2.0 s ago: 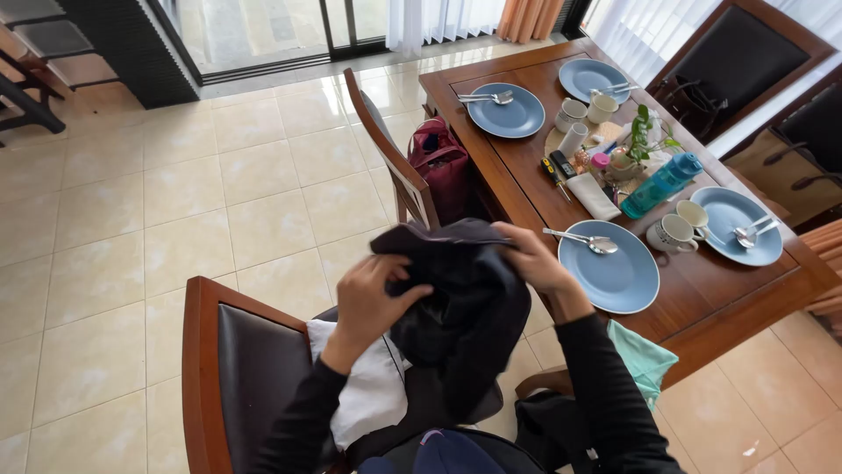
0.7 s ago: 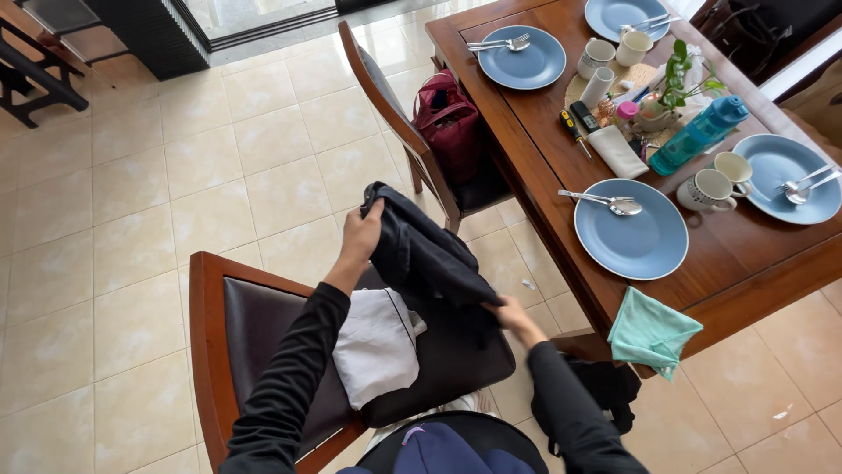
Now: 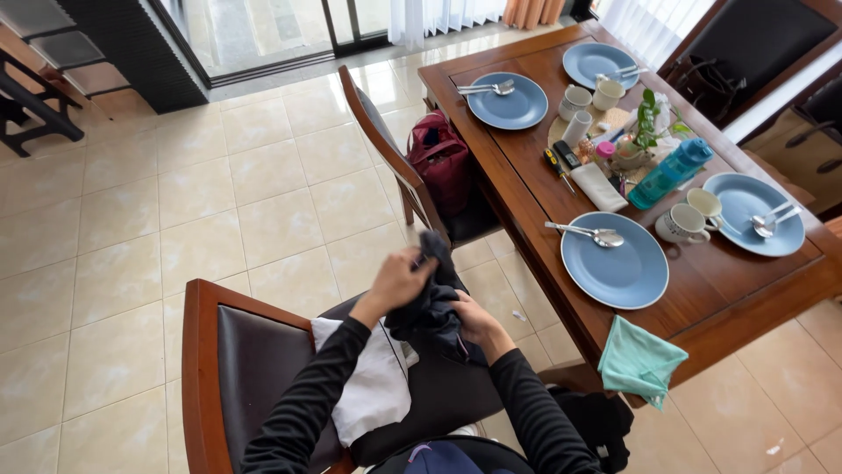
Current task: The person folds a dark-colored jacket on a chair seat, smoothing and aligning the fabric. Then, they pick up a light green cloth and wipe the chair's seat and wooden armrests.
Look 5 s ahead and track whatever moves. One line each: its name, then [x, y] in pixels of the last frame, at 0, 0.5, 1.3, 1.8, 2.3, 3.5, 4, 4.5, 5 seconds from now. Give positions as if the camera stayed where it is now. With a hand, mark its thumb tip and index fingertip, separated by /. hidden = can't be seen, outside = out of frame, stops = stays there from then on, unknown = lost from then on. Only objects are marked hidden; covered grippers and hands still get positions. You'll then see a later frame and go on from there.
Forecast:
dark jacket: [432, 305] [437, 274] [449, 292] [448, 268] [443, 292] [473, 256] [461, 270] [457, 233] [415, 277]
left hand: [434, 260]/[428, 258] [430, 261]/[414, 246] [416, 266]/[428, 250] [423, 254]/[422, 236] [429, 247]/[428, 237] [431, 206]/[425, 204] [418, 232]/[407, 228] [426, 171]/[427, 158] [346, 207]/[339, 212]
right hand: [444, 299]/[437, 289] [445, 270]/[430, 246] [450, 286]/[439, 249] [460, 263]/[466, 249] [454, 266]/[460, 225] [529, 194]/[524, 183] [517, 230]/[509, 218] [474, 279]/[508, 259] [496, 252]/[490, 248]

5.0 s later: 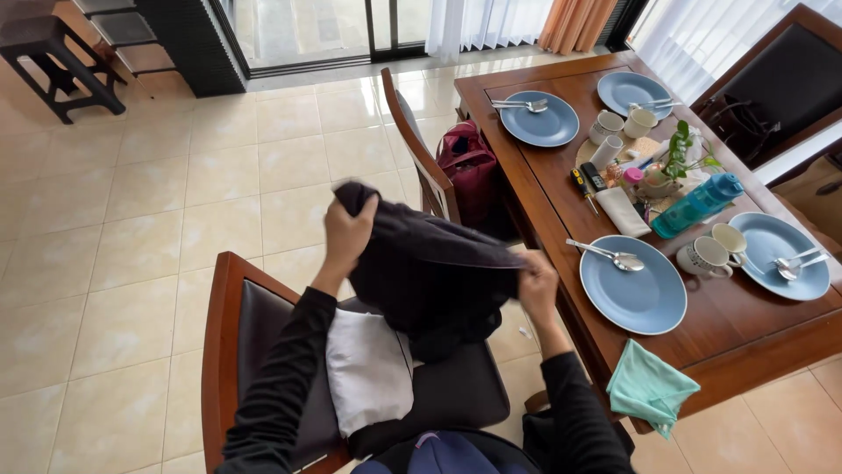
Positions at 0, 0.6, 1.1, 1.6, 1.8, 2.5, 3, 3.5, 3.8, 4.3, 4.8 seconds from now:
dark jacket: [432, 274] [439, 298] [432, 314] [443, 323] [443, 320] [443, 329] [448, 318] [442, 322] [431, 337] stops
left hand: [374, 197]/[366, 201] [400, 233]/[406, 240] [413, 289]/[390, 279] [413, 308]/[419, 313] [434, 311]/[434, 300] [421, 317]/[433, 313] [437, 324]/[416, 295] [417, 312]/[431, 307] [407, 308]/[422, 306] [413, 302]/[410, 314] [423, 304]/[424, 307]
right hand: [514, 260]/[508, 255] [461, 301]/[486, 273] [452, 304]/[444, 308] [434, 323]/[451, 302] [456, 311]/[454, 312] [468, 298]/[478, 298] [456, 315]/[460, 308] [464, 307]/[452, 312] [462, 306]/[463, 303] [484, 289]/[468, 293] [465, 291]/[448, 300]

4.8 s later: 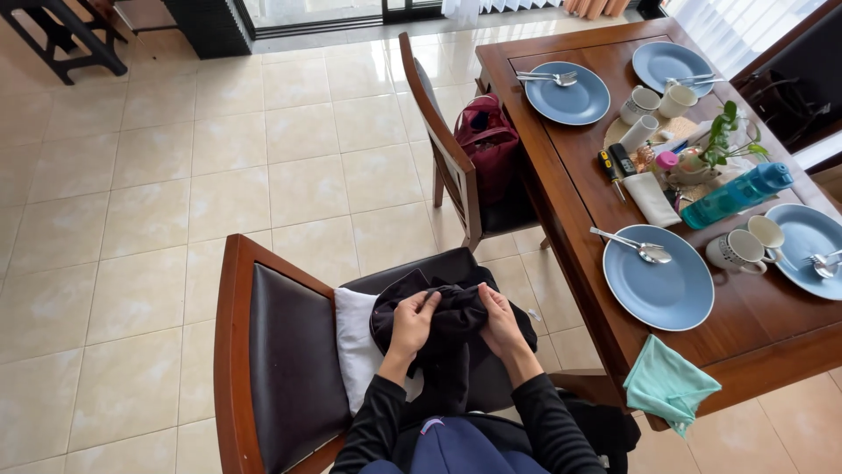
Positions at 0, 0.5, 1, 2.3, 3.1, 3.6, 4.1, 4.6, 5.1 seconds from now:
dark jacket: [445, 329] [437, 332] [445, 325] [445, 325] [461, 319] [462, 324] [465, 327] [453, 321] [444, 303]
left hand: [439, 295]/[439, 298] [419, 286]/[433, 297] [424, 283]/[409, 287] [465, 301]/[447, 291] [461, 290]/[458, 292] [441, 277]/[452, 289] [477, 293]/[461, 254] [419, 293]/[428, 274] [437, 346]/[431, 321]
right hand: [483, 284]/[465, 292] [445, 317]/[449, 303] [487, 268]/[478, 280] [492, 285]/[489, 289] [512, 268]/[515, 269] [503, 292]/[502, 289] [488, 278]/[486, 274] [494, 302]/[485, 280] [436, 371]/[437, 348]

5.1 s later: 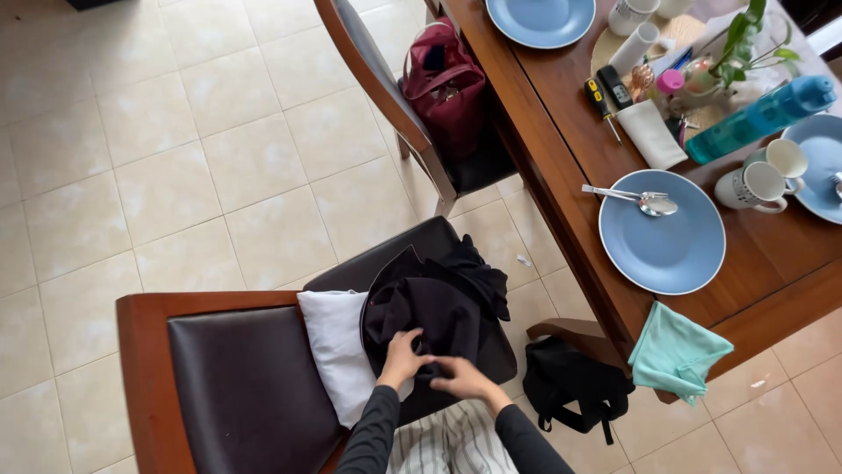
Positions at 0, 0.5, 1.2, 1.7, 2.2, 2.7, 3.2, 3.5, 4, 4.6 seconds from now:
dark jacket: [432, 305] [414, 314] [473, 320] [431, 340] [443, 364] [436, 370] [453, 367] [454, 326] [417, 354] [426, 348]
left hand: [431, 356]/[420, 328] [337, 360]/[325, 344] [457, 259]/[466, 253] [399, 274]/[408, 258] [366, 331]/[356, 311] [443, 295]/[415, 259] [421, 317]/[399, 296] [385, 309]/[389, 292] [344, 335]/[346, 314] [399, 346]/[395, 341]
right hand: [434, 386]/[432, 358] [479, 280]/[480, 276] [506, 222]/[503, 214] [460, 327]/[456, 315] [513, 293]/[503, 295] [429, 340]/[453, 290] [455, 313]/[432, 300] [529, 248]/[513, 228] [452, 259]/[451, 250] [454, 376]/[449, 348]

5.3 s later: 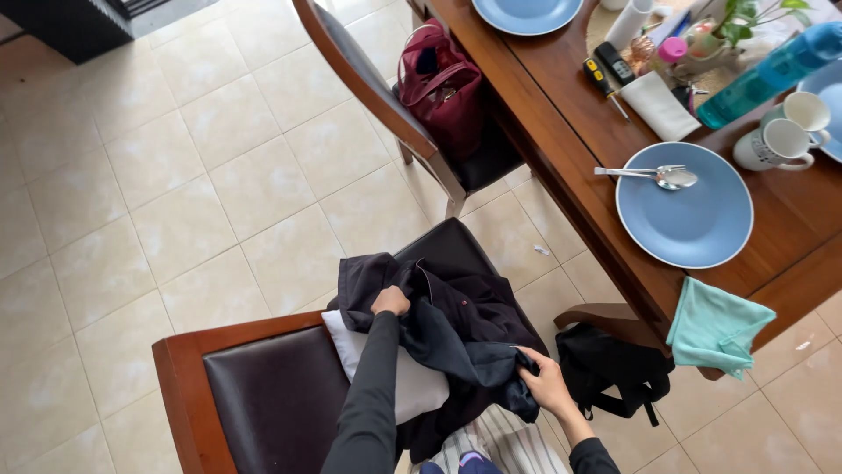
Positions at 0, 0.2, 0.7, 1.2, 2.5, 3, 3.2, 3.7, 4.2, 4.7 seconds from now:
dark jacket: [447, 332] [450, 333] [456, 352] [456, 369] [468, 377] [474, 407] [476, 394] [478, 383] [490, 401] [470, 396]
left hand: [401, 297]/[385, 286] [406, 282]/[404, 279] [423, 330]/[416, 334] [416, 316]/[422, 307] [440, 364]/[427, 320] [423, 338]/[426, 329] [440, 352]/[441, 351] [454, 354]/[447, 349] [483, 379]/[490, 363] [437, 329]/[435, 330]
right hand: [519, 365]/[515, 344] [524, 351]/[518, 332] [536, 333]/[528, 315] [494, 358]/[498, 327] [488, 302]/[483, 290] [469, 379]/[485, 344] [494, 334]/[494, 306] [495, 321]/[506, 306] [502, 325]/[515, 307] [485, 371]/[481, 353]

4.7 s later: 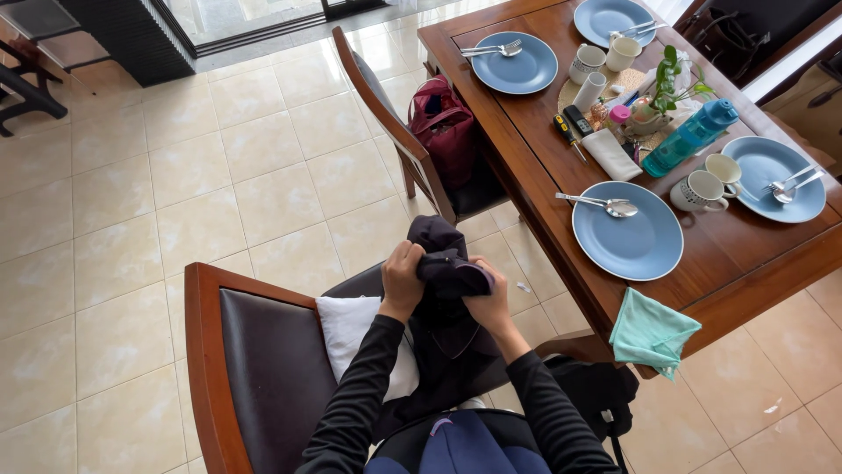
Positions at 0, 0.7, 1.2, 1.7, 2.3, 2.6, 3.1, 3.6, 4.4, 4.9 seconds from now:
dark jacket: [445, 309] [450, 304] [444, 323] [424, 310] [415, 315] [412, 313] [422, 324] [425, 326] [417, 318] [437, 315]
left hand: [425, 258]/[423, 255] [390, 249]/[393, 235] [383, 266]/[386, 257] [383, 324]/[389, 318] [436, 309]/[426, 287] [455, 340]/[456, 323] [425, 304]/[415, 290] [421, 292]/[440, 299] [419, 283]/[434, 295] [432, 294]/[419, 299]
right hand: [458, 289]/[456, 272] [515, 251]/[507, 235] [499, 273]/[491, 255] [456, 359]/[433, 333] [477, 306]/[474, 306] [442, 289]/[437, 292] [449, 300]/[448, 287] [477, 288]/[464, 289] [442, 301]/[443, 294] [524, 243]/[515, 250]

